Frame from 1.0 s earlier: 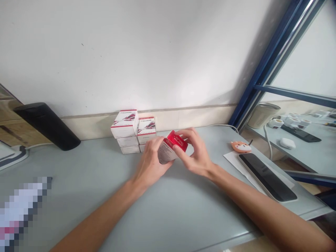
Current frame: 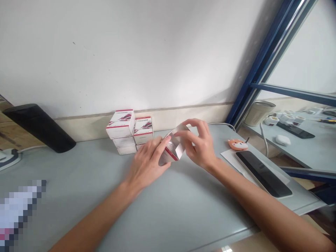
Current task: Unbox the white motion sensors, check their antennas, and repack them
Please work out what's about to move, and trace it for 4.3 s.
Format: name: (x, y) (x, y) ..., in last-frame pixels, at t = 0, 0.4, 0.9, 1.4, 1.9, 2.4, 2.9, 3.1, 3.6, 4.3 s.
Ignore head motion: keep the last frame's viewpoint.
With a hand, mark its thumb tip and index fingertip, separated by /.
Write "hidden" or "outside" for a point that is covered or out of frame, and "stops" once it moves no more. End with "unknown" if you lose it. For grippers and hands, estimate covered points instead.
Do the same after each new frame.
red and white sensor box: (171, 148) (166, 146) (166, 147) (171, 149) (177, 148) (192, 148) stops
white motion sensor: hidden hidden hidden hidden (193, 136) (195, 122) (177, 146) (181, 145) (170, 160) (163, 162)
clear plastic bag: hidden hidden hidden hidden (193, 135) (195, 122) (179, 141) (182, 137) (204, 113) (172, 136)
left hand: (164, 155)/(169, 139) (161, 151)/(165, 133) (166, 153)/(169, 145) (170, 156)/(168, 148) (170, 164)/(178, 147) (171, 152)/(172, 138) (166, 148)/(177, 147) (168, 149)/(180, 150) (174, 166)/(178, 157) (155, 158)/(169, 154)
right hand: (186, 137)/(175, 135) (180, 142)/(180, 145) (184, 137)/(181, 141) (184, 130)/(183, 135) (189, 129)/(187, 138) (204, 112)/(200, 119) (186, 121)/(188, 130) (189, 118)/(190, 127) (221, 104)/(223, 105) (194, 125)/(188, 121)

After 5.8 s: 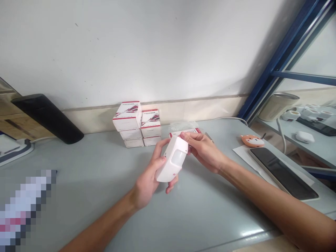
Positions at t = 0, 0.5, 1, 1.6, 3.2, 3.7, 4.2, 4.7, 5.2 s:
white motion sensor: (172, 159) (168, 156) (165, 156) (168, 156) (161, 147) (170, 152) (158, 143) (161, 144) (166, 148)
clear plastic bag: (182, 128) (182, 128) (182, 128) (182, 128) (179, 125) (181, 129) (182, 119) (181, 118) (178, 120)
left hand: (167, 154)/(175, 142) (162, 148)/(178, 154) (161, 144)/(175, 159) (163, 144)/(178, 157) (161, 143)/(168, 136) (174, 155)/(173, 136) (161, 142)/(158, 128) (164, 145)/(158, 128) (168, 151)/(164, 131)
right hand: (182, 133)/(181, 147) (206, 109)/(206, 117) (215, 106)/(216, 113) (183, 133)/(185, 139) (187, 124)/(180, 128) (189, 122)/(184, 123) (183, 128)/(179, 129) (186, 128)/(182, 128) (184, 127)/(181, 127)

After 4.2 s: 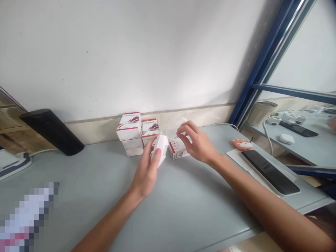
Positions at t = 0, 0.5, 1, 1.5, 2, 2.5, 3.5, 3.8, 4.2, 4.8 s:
white motion sensor: (160, 150) (162, 151) (167, 154) (162, 153) (159, 153) (157, 149) (158, 150) stops
clear plastic bag: (180, 127) (179, 127) (177, 129) (173, 123) (163, 129) (163, 128) (165, 126) (169, 126) (156, 138) (160, 144)
left hand: (163, 148)/(159, 136) (164, 152)/(158, 136) (168, 157)/(164, 139) (161, 147)/(163, 140) (156, 144)/(165, 143) (152, 143)/(157, 138) (152, 142)/(161, 147) (155, 145)/(159, 140) (156, 154)/(159, 141) (165, 159)/(162, 144)
right hand: (181, 135)/(177, 136) (183, 136)/(180, 136) (182, 135)/(180, 135) (178, 140)/(174, 138) (172, 140)/(169, 141) (171, 147)/(168, 144) (171, 139)/(175, 137) (165, 147)/(166, 147) (164, 156)/(170, 150) (163, 158)/(172, 155)

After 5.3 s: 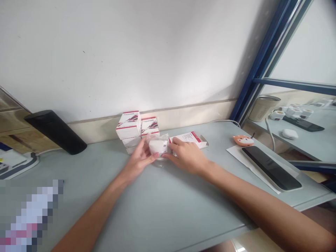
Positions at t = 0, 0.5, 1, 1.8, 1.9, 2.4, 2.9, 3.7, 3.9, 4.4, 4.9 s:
red and white sensor box: (190, 141) (190, 141) (190, 141) (190, 141) (190, 141) (190, 141) (190, 141) (199, 141) (193, 141) (161, 161) (153, 164)
white motion sensor: (159, 146) (158, 148) (138, 136) (160, 147) (162, 148) (161, 148) (159, 140) (197, 121) (204, 128) (187, 161) (174, 162)
clear plastic bag: (159, 143) (158, 145) (142, 137) (162, 145) (164, 145) (163, 146) (161, 140) (197, 121) (205, 130) (193, 163) (180, 164)
left hand: (161, 153)/(158, 139) (163, 155)/(162, 147) (135, 132)/(140, 126) (162, 156)/(149, 133) (162, 157)/(159, 143) (160, 146)/(156, 136) (150, 144)/(156, 142) (204, 138)/(189, 116) (191, 149)/(190, 132) (161, 173)/(162, 154) (155, 176)/(157, 156)
right hand: (164, 155)/(171, 153) (161, 162)/(168, 152) (170, 137)/(170, 139) (173, 133)/(175, 139) (173, 133)/(174, 139) (174, 134)/(177, 142) (175, 130)/(177, 138) (191, 120)/(195, 103) (200, 134)/(194, 118) (190, 175)/(176, 163) (177, 169)/(162, 158)

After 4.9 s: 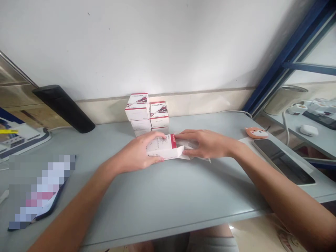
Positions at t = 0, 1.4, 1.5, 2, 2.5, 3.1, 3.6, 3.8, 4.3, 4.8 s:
red and white sensor box: (162, 147) (158, 142) (158, 140) (168, 140) (173, 144) (174, 145) (171, 142) (162, 129) (163, 104) (155, 105)
white motion sensor: (184, 146) (172, 131) (169, 127) hidden hidden hidden hidden hidden hidden hidden
clear plastic bag: (190, 149) (176, 132) (171, 125) hidden hidden hidden hidden hidden hidden hidden
left hand: (163, 158)/(166, 139) (161, 150)/(157, 132) (163, 146)/(157, 129) (179, 154)/(159, 119) (177, 152)/(165, 127) (176, 150)/(168, 134) (168, 142)/(160, 130) (154, 130)/(143, 123) (137, 121)/(135, 112) (122, 118)/(134, 114)
right hand: (186, 154)/(171, 142) (177, 138)/(181, 134) (178, 137)/(175, 133) (178, 143)/(173, 130) (184, 134)/(184, 103) (181, 138)/(174, 132) (173, 151)/(168, 124) (173, 149)/(172, 118) (162, 120)/(156, 115) (164, 130)/(168, 103)

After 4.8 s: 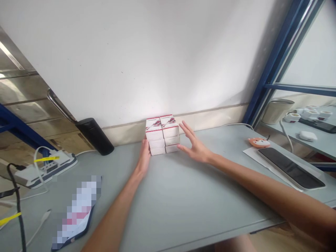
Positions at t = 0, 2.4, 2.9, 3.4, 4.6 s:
red and white sensor box: (170, 126) hidden (225, 112) (224, 114) (228, 114)
stack of red and white boxes: (162, 137) hidden (218, 122) (215, 126) (214, 126)

